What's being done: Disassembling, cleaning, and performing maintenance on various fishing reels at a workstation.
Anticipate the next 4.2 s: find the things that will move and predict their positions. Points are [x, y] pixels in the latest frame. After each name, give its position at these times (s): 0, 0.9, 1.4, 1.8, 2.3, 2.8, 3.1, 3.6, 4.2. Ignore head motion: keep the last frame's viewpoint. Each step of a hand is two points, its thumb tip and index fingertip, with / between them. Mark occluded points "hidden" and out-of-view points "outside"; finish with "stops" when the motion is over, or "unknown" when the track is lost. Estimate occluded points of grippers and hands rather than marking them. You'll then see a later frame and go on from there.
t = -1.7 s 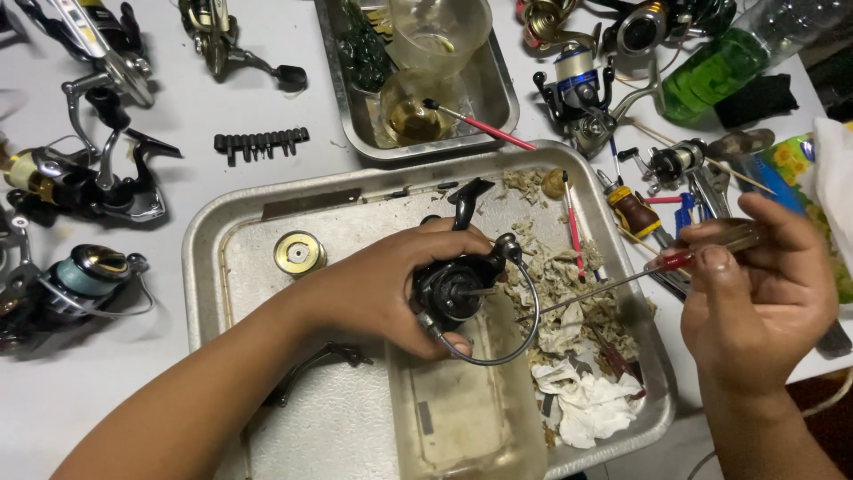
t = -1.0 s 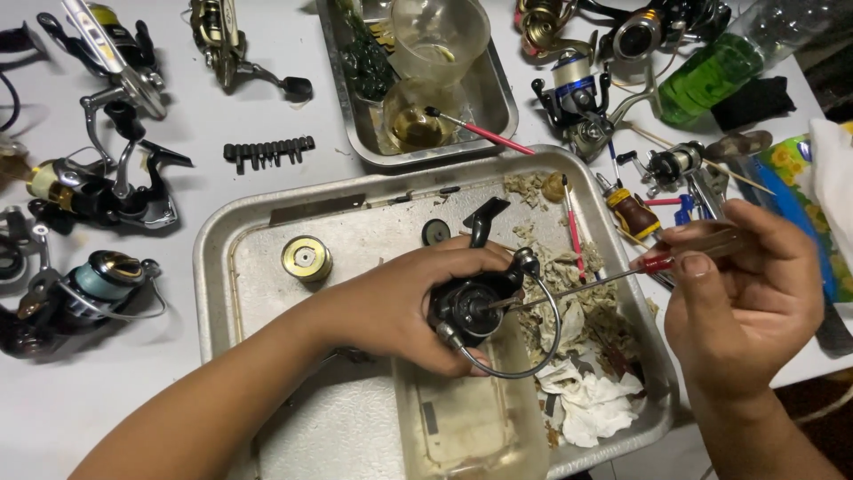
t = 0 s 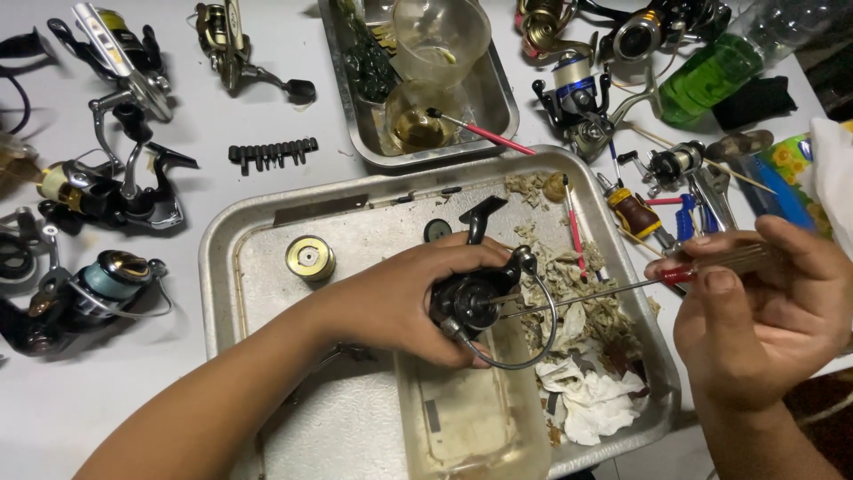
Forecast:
black spinning fishing reel: [476, 296] [489, 310] [488, 312] [473, 268] stops
long red-handled screwdriver: [645, 283] [648, 293] [698, 288] [739, 342] [695, 316] [675, 316] [672, 318] [660, 320] [657, 321]
left hand: [467, 365]/[510, 264] [481, 376]/[524, 284] [481, 384]/[521, 282] [499, 324]/[497, 227] [495, 327]/[496, 228] [492, 325]/[491, 227] [490, 332]/[494, 231] [479, 329]/[488, 227] [477, 331]/[485, 228]
right hand: [718, 266]/[768, 227] [707, 286]/[752, 249] [796, 292]/[817, 246] [824, 344]/[852, 327] [800, 344]/[787, 293] [795, 346]/[817, 308] [841, 374]/[826, 333] [752, 335]/[717, 304] [694, 329]/[679, 284]

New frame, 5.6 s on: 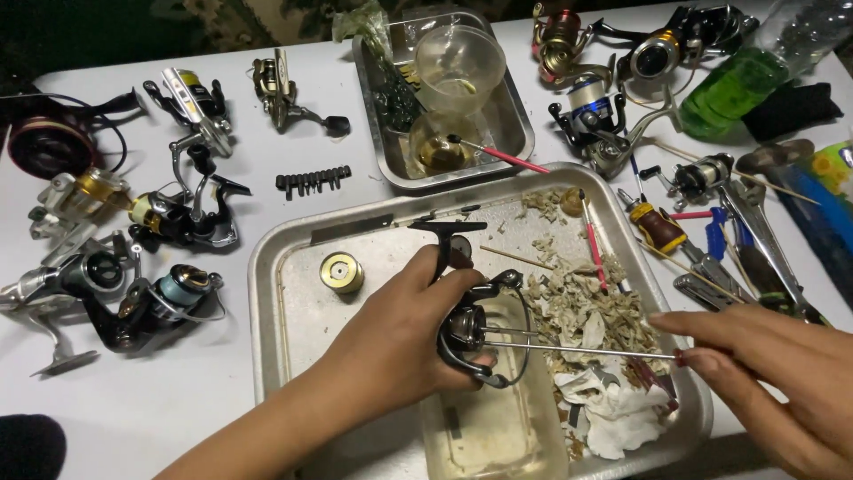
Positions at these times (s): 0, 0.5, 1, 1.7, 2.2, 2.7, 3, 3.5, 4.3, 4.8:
black spinning fishing reel: [469, 321] [469, 331] [474, 334] [472, 331] [415, 297] [443, 311] [486, 315] [474, 316] [475, 321] [481, 324]
long red-handled screwdriver: [656, 356] [655, 367] [635, 369] [622, 357] [689, 346] [646, 355] hidden hidden hidden hidden
left hand: [489, 365]/[482, 278] [489, 379]/[478, 286] [491, 374]/[483, 292] [484, 359]/[474, 293] [457, 352]/[439, 257] [472, 370]/[465, 267] [515, 389]/[506, 266] [501, 377]/[492, 260] [482, 342]/[493, 260] [490, 338]/[500, 258]
right hand: [691, 362]/[652, 313] [689, 371]/[657, 317] [660, 389]/[638, 354] [633, 372]/[636, 360] [697, 360]/[697, 347] [610, 369]/[617, 328] [503, 419]/[528, 243] [472, 383]/[504, 248] [460, 381]/[504, 254] [468, 382]/[516, 254]

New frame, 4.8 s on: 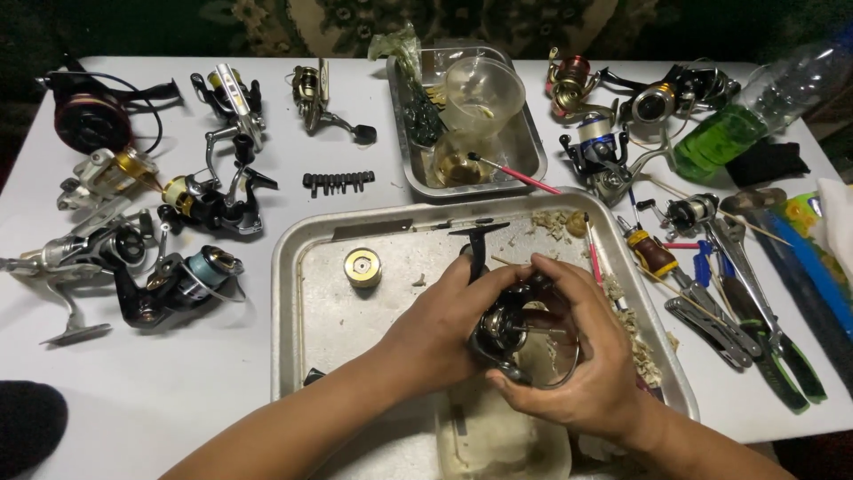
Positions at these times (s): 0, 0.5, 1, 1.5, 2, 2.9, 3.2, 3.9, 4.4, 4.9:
black spinning fishing reel: [504, 324] [503, 329] [506, 330] [489, 319] [489, 323] [485, 329] [489, 322] [480, 301] [468, 286] [468, 290]
small black rotor nut retainer: hidden hidden hidden hidden hidden hidden [529, 336] [675, 318] [535, 370] [509, 374]
left hand: [506, 341]/[524, 265] [517, 329]/[528, 270] [509, 340]/[528, 271] [506, 349]/[515, 266] [505, 346]/[519, 286] [509, 359]/[525, 288] [512, 361]/[522, 289] [507, 340]/[504, 270] [503, 320]/[491, 251] [503, 328]/[494, 261]
right hand: [490, 376]/[544, 260] [485, 380]/[546, 270] [491, 383]/[547, 270] [475, 410]/[540, 267] [519, 352]/[517, 317] [504, 335]/[503, 312] [529, 341]/[536, 310] [695, 328]/[654, 323] [542, 385]/[544, 359] [612, 334]/[610, 315]

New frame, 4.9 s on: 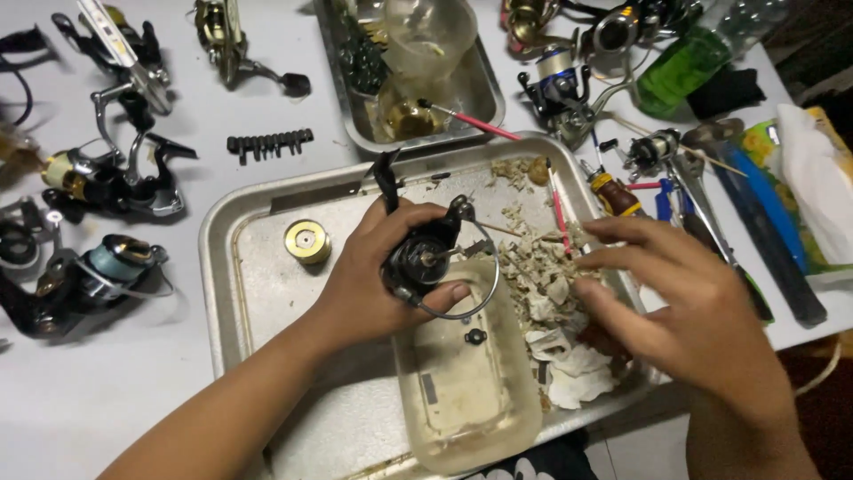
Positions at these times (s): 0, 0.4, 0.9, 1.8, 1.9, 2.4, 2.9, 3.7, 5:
black spinning fishing reel: [424, 256] [428, 261] [431, 264] [438, 266] [437, 267] [416, 252] [446, 274] stops
long red-handled screwdriver: hidden hidden [593, 309] [590, 333] [600, 333] [618, 319] hidden hidden hidden
left hand: [464, 294]/[450, 221] [465, 297]/[453, 222] [466, 295]/[458, 225] [457, 288]/[458, 221] [457, 289]/[457, 221] [455, 279]/[430, 210] [454, 290]/[463, 226] [461, 299]/[465, 233] [439, 298]/[466, 231]
right hand: [579, 289]/[577, 268] [596, 331]/[599, 319] [617, 333]/[616, 322] [633, 355]/[608, 331] [645, 352]/[623, 329] [624, 339]/[611, 301] [514, 313]/[523, 279] [466, 288]/[470, 268] [495, 294]/[502, 274]

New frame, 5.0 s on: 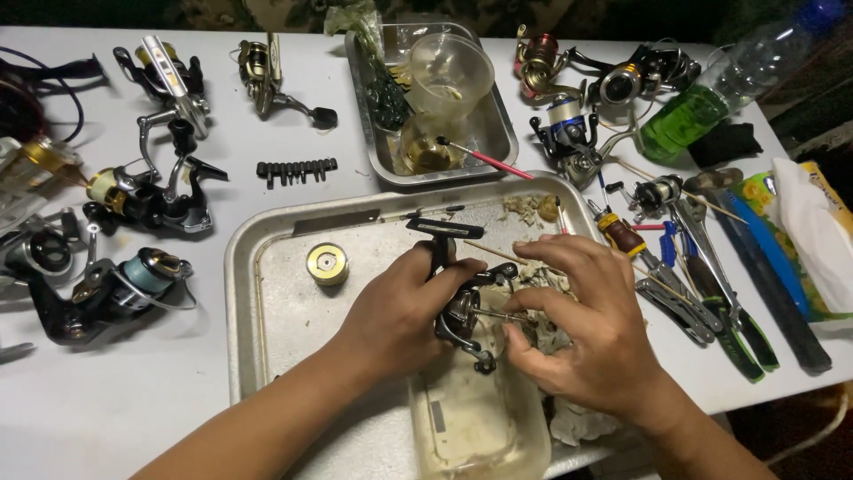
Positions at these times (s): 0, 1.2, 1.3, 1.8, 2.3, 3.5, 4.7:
black spinning fishing reel: [461, 307] [461, 311] [461, 306] [459, 306] [456, 305] [443, 280] [440, 279]
left hand: [448, 328]/[477, 264] [447, 324]/[474, 261] [448, 323]/[475, 261] [455, 323]/[475, 260] [450, 325]/[474, 260] [465, 304]/[455, 237] [464, 300]/[452, 234]
right hand: [505, 325]/[513, 306] [511, 326]/[520, 306] [508, 328]/[520, 307] [526, 314]/[519, 306] [567, 300]/[564, 298] [488, 357]/[499, 351] [573, 350]/[566, 319]

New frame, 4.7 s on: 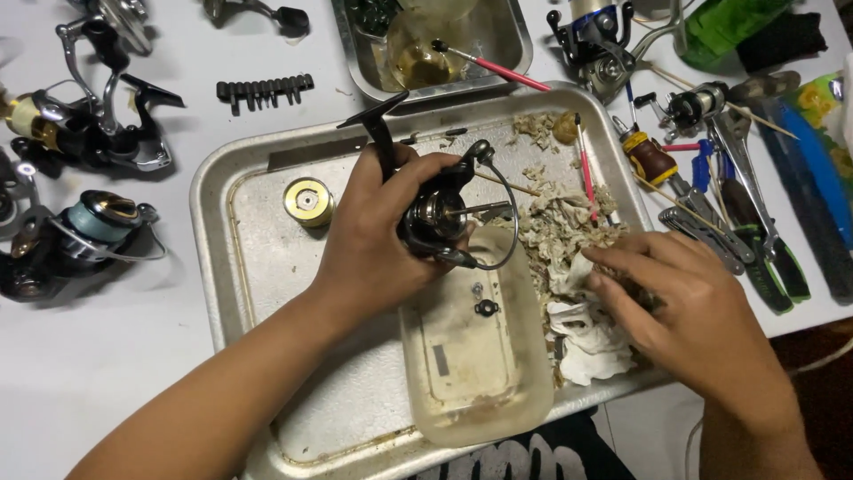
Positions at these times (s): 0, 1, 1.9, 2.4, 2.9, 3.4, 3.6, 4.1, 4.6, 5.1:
black spinning fishing reel: [437, 213] [449, 221] [454, 236] [448, 234] [447, 232] [450, 231] [449, 228] [452, 226] [458, 225] [461, 228]
crumpled white tissue: [590, 345] [581, 330] [588, 345] [579, 358] stops
soiled twisted tissue scrap: hidden hidden hidden [625, 245] [577, 189] [643, 169] [650, 140] [727, 111] [487, 217] [482, 219]
left hand: [466, 237]/[451, 158] [451, 244]/[463, 169] [440, 257]/[463, 181] [437, 248]/[457, 177] [435, 249]/[457, 177] [442, 251]/[459, 177] [441, 247]/[459, 176] [442, 249]/[460, 176] [450, 256]/[459, 178] [469, 265]/[452, 188]
right hand: [591, 289]/[583, 254] [591, 316]/[596, 306] [632, 310]/[621, 286] [648, 260]/[633, 246] [598, 179]/[591, 177] [699, 117]/[706, 127] [694, 102]/[711, 101] [790, 53]/[768, 42] [499, 244]/[501, 230] [500, 239]/[489, 221]

